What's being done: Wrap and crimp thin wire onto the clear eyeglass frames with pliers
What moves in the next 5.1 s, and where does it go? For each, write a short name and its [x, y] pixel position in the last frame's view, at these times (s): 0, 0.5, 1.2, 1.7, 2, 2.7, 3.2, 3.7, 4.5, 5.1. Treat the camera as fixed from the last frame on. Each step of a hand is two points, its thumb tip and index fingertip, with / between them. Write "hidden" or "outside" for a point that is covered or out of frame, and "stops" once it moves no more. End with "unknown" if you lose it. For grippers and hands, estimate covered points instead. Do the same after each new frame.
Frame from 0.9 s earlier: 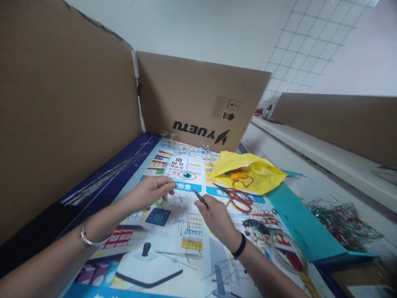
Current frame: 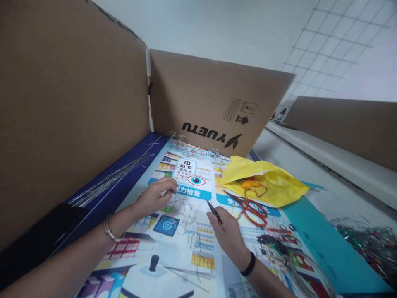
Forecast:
thin silver wire frame: [185, 211] [187, 212] [185, 216] [186, 216] [186, 216] [186, 216] [186, 224] stops
left hand: [169, 191]/[175, 195] [172, 190]/[178, 193] [165, 202]/[162, 208] [167, 208]/[165, 211] [169, 206]/[168, 209] [166, 205]/[167, 208] [167, 209]/[168, 213] [168, 209]/[170, 214] [168, 209]/[169, 215] [170, 208]/[174, 212]

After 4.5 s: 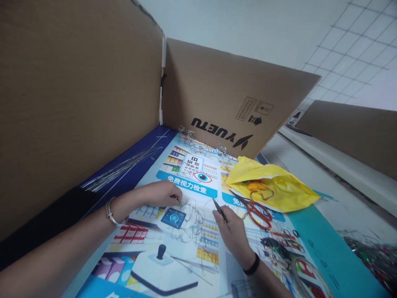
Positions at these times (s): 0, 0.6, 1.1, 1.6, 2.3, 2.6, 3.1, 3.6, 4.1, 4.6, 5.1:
black needle-nose pliers: [220, 210] [219, 211] [219, 211] [218, 211] [218, 211] [217, 211] [215, 212] [212, 214] [207, 217] [206, 218] [210, 214]
thin silver wire frame: [192, 220] [193, 221] [196, 224] [196, 222] [196, 219] [196, 221] [196, 222] [195, 228] [193, 231] [192, 232] [195, 229]
left hand: [176, 203]/[177, 208] [178, 201]/[182, 206] [188, 215]/[181, 219] [186, 213]/[184, 219] [187, 209]/[184, 212] [187, 209]/[188, 212] [189, 209]/[191, 211] [188, 205]/[187, 209] [191, 207]/[187, 210] [190, 207]/[186, 210] [195, 210]/[196, 210]
right hand: [215, 211]/[220, 221] [215, 212]/[220, 221] [214, 212]/[219, 221] [214, 212]/[219, 221] [214, 212]/[219, 220] [213, 212]/[217, 220] [211, 213]/[216, 220] [209, 217]/[213, 220] [203, 220]/[210, 222] [203, 221]/[211, 224] [206, 217]/[211, 220]

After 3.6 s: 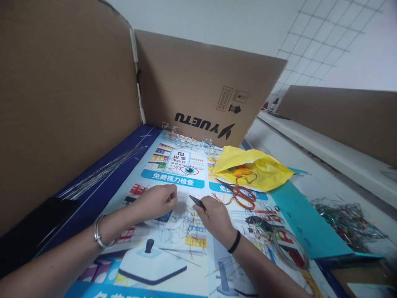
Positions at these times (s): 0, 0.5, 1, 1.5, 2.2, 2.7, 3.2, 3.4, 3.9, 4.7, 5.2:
left hand: [173, 198]/[172, 202] [176, 199]/[173, 202] [176, 199]/[172, 203] [180, 201]/[182, 201] [181, 206]/[182, 207] [179, 204]/[178, 208] [179, 202]/[177, 206] [179, 202]/[180, 207] stops

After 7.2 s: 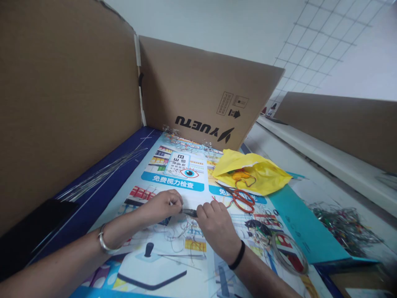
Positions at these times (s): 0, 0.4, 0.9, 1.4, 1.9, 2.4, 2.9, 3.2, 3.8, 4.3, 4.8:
black needle-nose pliers: [192, 213] [194, 212] [200, 207] [198, 209] stops

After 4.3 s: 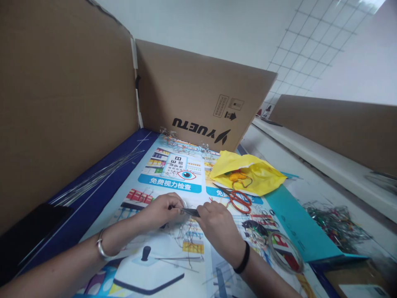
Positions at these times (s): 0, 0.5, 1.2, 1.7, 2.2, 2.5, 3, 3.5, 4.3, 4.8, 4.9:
right hand: [195, 218]/[200, 218] [195, 217]/[201, 216] [200, 214]/[203, 214] [200, 216]/[202, 214] [202, 216]/[202, 215] stops

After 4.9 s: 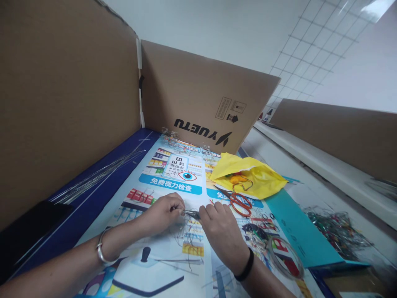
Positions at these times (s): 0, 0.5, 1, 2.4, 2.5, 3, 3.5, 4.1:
left hand: [180, 210]/[180, 218] [179, 211]/[180, 218] [181, 211]/[187, 209] [177, 209]/[182, 215] [178, 208]/[183, 214] [178, 211]/[183, 216] [178, 213]/[182, 218] [181, 211]/[179, 216]

